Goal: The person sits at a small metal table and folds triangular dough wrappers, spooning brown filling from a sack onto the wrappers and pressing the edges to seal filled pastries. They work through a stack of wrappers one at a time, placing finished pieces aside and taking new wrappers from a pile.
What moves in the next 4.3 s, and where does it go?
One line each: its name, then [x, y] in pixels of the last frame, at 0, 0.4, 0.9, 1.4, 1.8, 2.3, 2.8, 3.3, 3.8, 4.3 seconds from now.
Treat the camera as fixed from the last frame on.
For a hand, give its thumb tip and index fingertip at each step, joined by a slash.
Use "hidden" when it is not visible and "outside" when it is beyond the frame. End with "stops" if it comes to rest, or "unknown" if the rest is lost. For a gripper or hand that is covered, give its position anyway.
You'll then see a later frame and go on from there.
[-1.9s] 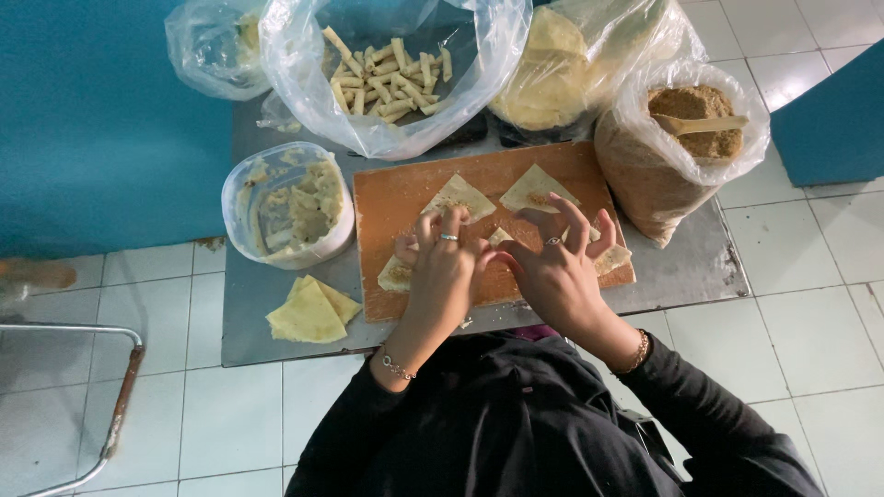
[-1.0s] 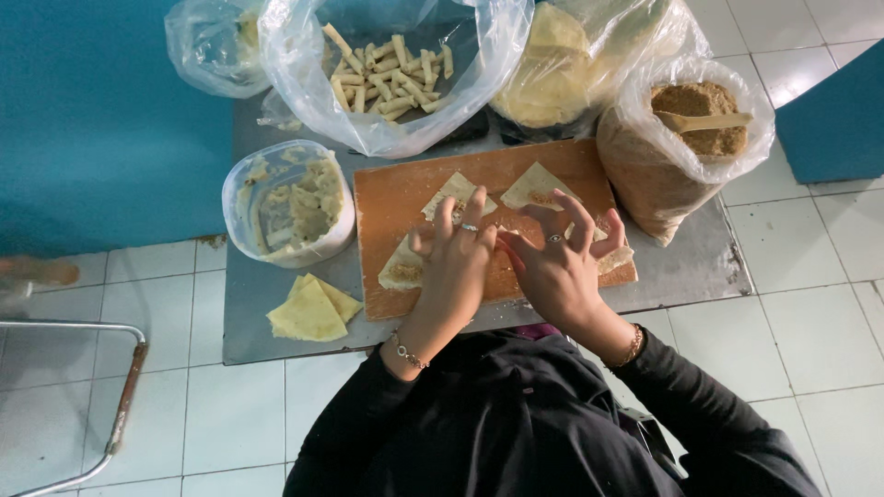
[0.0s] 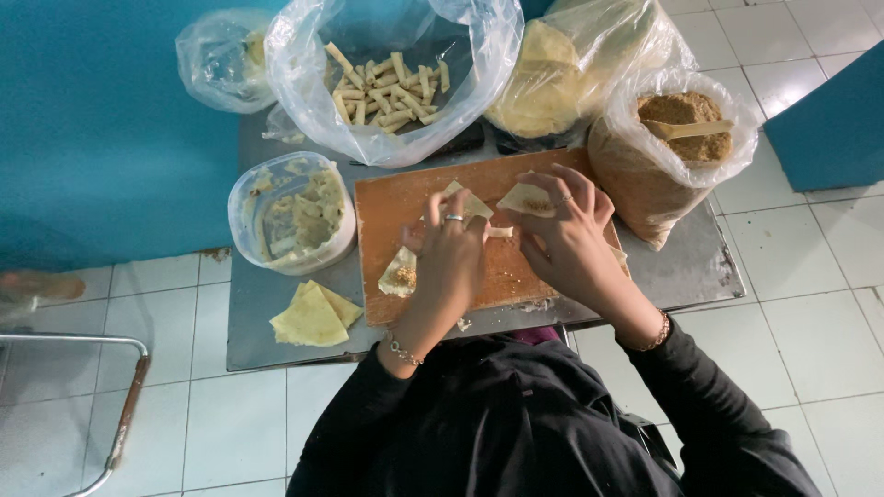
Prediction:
triangular filled dough wrapper: [499, 232] [487, 214] [500, 231] hidden hidden hidden hidden hidden hidden hidden
left hand: [478, 242]/[482, 228] [466, 224]/[467, 216] [485, 245]/[488, 224] [403, 160]/[375, 107] [550, 269]/[529, 260] [561, 267]/[558, 260] [571, 268]/[587, 244] [570, 266]/[573, 250] [573, 278]/[561, 270] [564, 272]/[558, 265]
right hand: [525, 240]/[501, 217] [537, 237]/[529, 207] [499, 245]/[507, 214] [580, 245]/[592, 211] [607, 263]/[628, 249] [595, 268]/[613, 257] [594, 270]/[596, 259] [580, 272]/[583, 261] [594, 275]/[593, 259] [594, 285]/[591, 261]

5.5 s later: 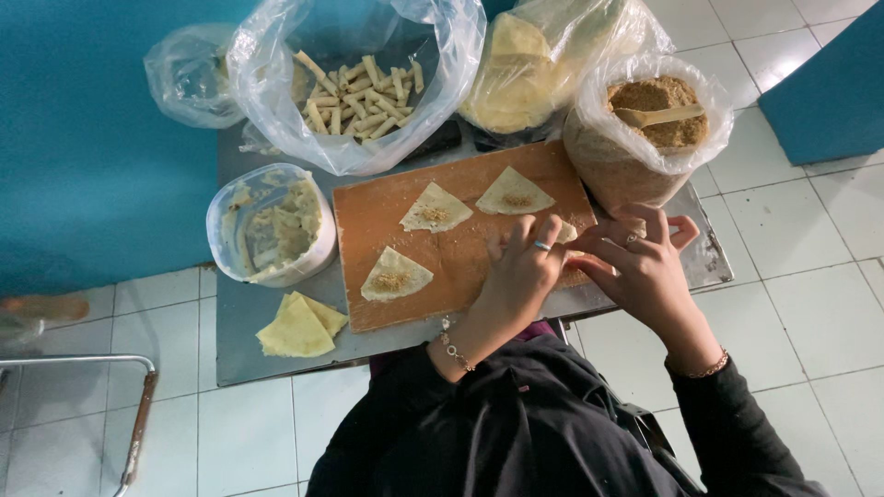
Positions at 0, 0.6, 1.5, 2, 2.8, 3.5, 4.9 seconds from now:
triangular filled dough wrapper: [566, 235] [562, 231] [562, 228] [556, 225] [540, 213] [287, 318] hidden
left hand: [556, 267]/[560, 255] [550, 262]/[552, 257] [547, 249]/[547, 240] [544, 237]/[543, 233] [524, 235]/[535, 201] [364, 290]/[364, 273] [384, 283]/[382, 267]
right hand: [576, 264]/[574, 249] [570, 255]/[574, 239] [571, 250]/[573, 239] [565, 246]/[568, 230] [573, 238]/[555, 212] [467, 286]/[465, 272] [438, 283]/[436, 272]

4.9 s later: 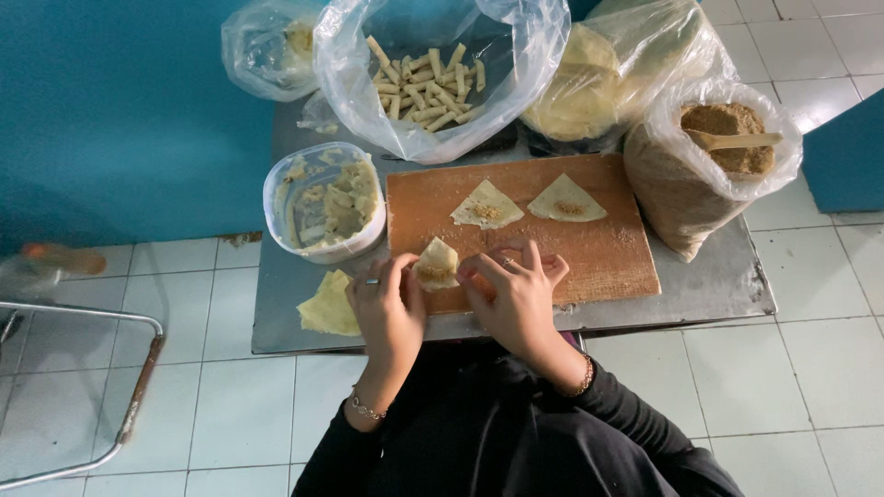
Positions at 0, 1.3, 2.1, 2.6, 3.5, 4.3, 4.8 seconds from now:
left hand: [412, 274]/[413, 258] [434, 282]/[432, 272] [431, 285]/[437, 270] [437, 278]/[437, 269] [437, 270]/[418, 260] [432, 278]/[429, 267] [431, 276]/[435, 263]
right hand: [466, 281]/[465, 270] [457, 288]/[444, 242] [453, 297]/[441, 240] [453, 275]/[449, 245] [463, 279]/[449, 269] [465, 283]/[453, 267] [446, 281]/[445, 263]

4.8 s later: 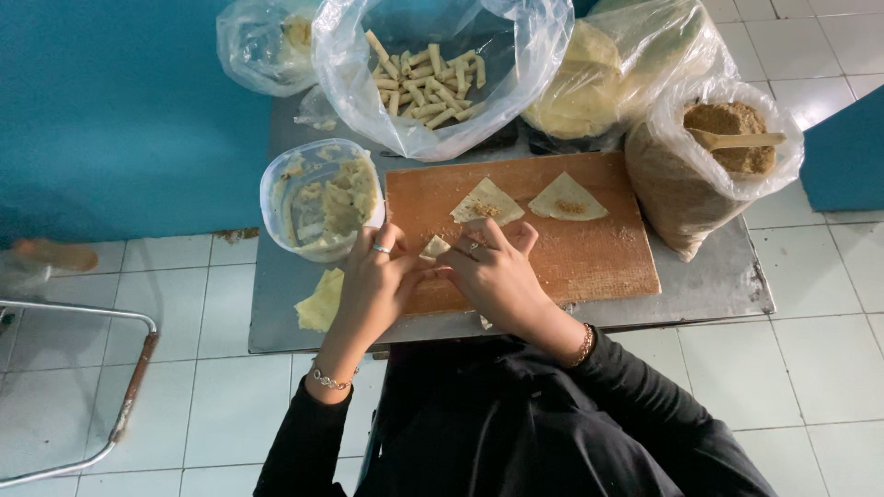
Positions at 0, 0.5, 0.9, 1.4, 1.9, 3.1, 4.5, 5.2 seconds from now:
left hand: [430, 274]/[433, 261] [432, 272]/[429, 260] [434, 264]/[424, 256] [424, 270]/[429, 251] [424, 265]/[431, 247] [415, 248]/[421, 231] [451, 210]/[445, 211] [481, 200]/[479, 193]
right hand: [444, 279]/[444, 261] [446, 274]/[442, 262] [443, 271]/[441, 254] [441, 271]/[439, 249] [447, 267]/[436, 248] [447, 253]/[432, 229] [513, 215]/[526, 205] [500, 207]/[508, 182]

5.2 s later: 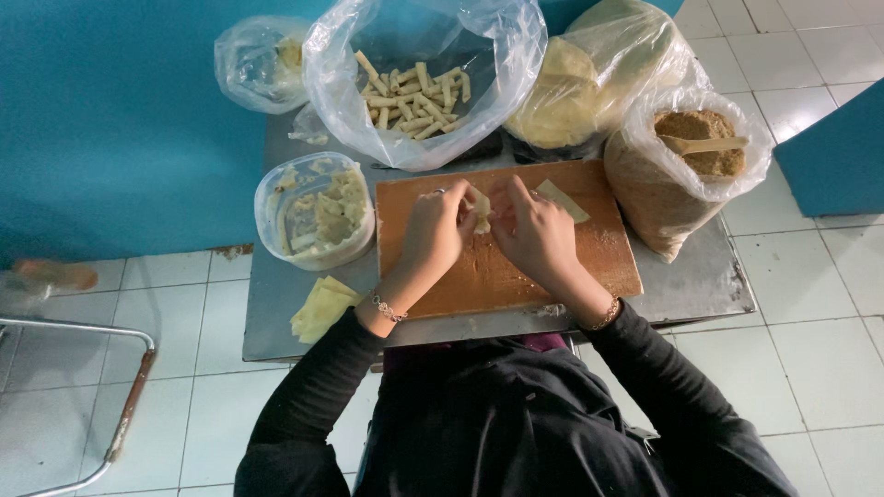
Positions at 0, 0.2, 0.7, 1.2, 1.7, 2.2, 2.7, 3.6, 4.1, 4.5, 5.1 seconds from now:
triangular filled dough wrapper: [478, 208] [477, 212] [474, 209] [472, 204] [471, 201] [471, 197] [473, 199] [470, 198] [471, 195] [469, 192] [465, 184]
left hand: [472, 210]/[470, 203] [471, 207]/[477, 196] [469, 220]/[471, 211] [469, 233]/[471, 214] [466, 215]/[470, 208] [461, 207]/[464, 207] [465, 214]/[460, 211] [464, 211]/[460, 210] [459, 203]/[460, 201] [458, 201]/[456, 199] [447, 198]/[450, 191]
right hand: [491, 216]/[498, 192] [488, 217]/[495, 183] [487, 231]/[482, 185] [488, 218]/[485, 188] [485, 212]/[485, 205] [482, 218]/[482, 212] [482, 221]/[481, 214] [483, 214]/[483, 203] [484, 208]/[477, 207] [488, 205]/[478, 199] [489, 204]/[477, 185]

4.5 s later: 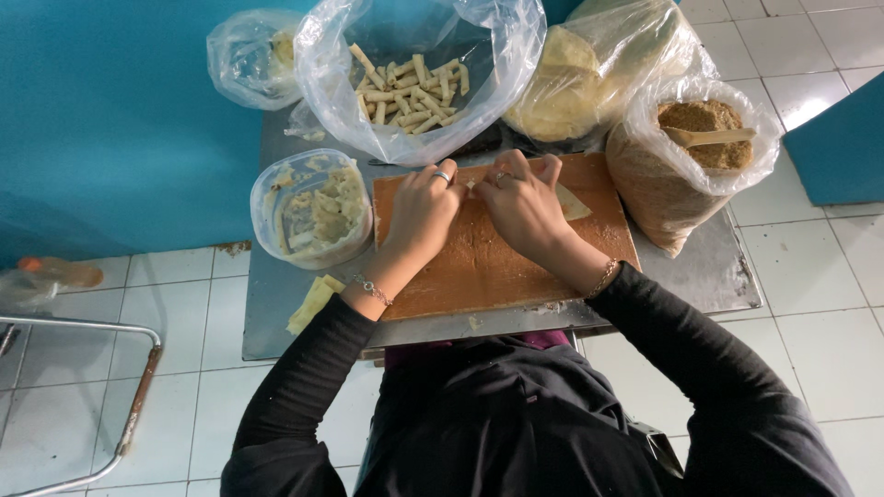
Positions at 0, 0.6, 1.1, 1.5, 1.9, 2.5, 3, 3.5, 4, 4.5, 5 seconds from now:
triangular filled dough wrapper: [470, 186] [465, 178] [460, 170] [463, 169] [451, 243] hidden hidden hidden hidden hidden hidden
triangular filled dough wrapper: [569, 203] [569, 203] [569, 203] [569, 203] [569, 203] [547, 195] [547, 193] [554, 196] [550, 188] stops
left hand: [458, 195]/[456, 193] [448, 192]/[451, 186] [430, 214]/[441, 175] [411, 241]/[424, 217] [408, 248]/[417, 224] [520, 199]/[503, 196] [518, 190]/[514, 188] [546, 188]/[545, 175] [537, 200]/[541, 193] [538, 220]/[546, 200] [541, 200]/[538, 196]
right hand: [489, 200]/[479, 193] [490, 198]/[478, 179] [484, 183]/[469, 155] [469, 174]/[462, 165] [463, 249]/[463, 235] [575, 193]/[587, 179] [571, 198]/[581, 191] [565, 199]/[579, 156] [553, 210]/[565, 159] [556, 210]/[548, 172] [560, 212]/[554, 178]

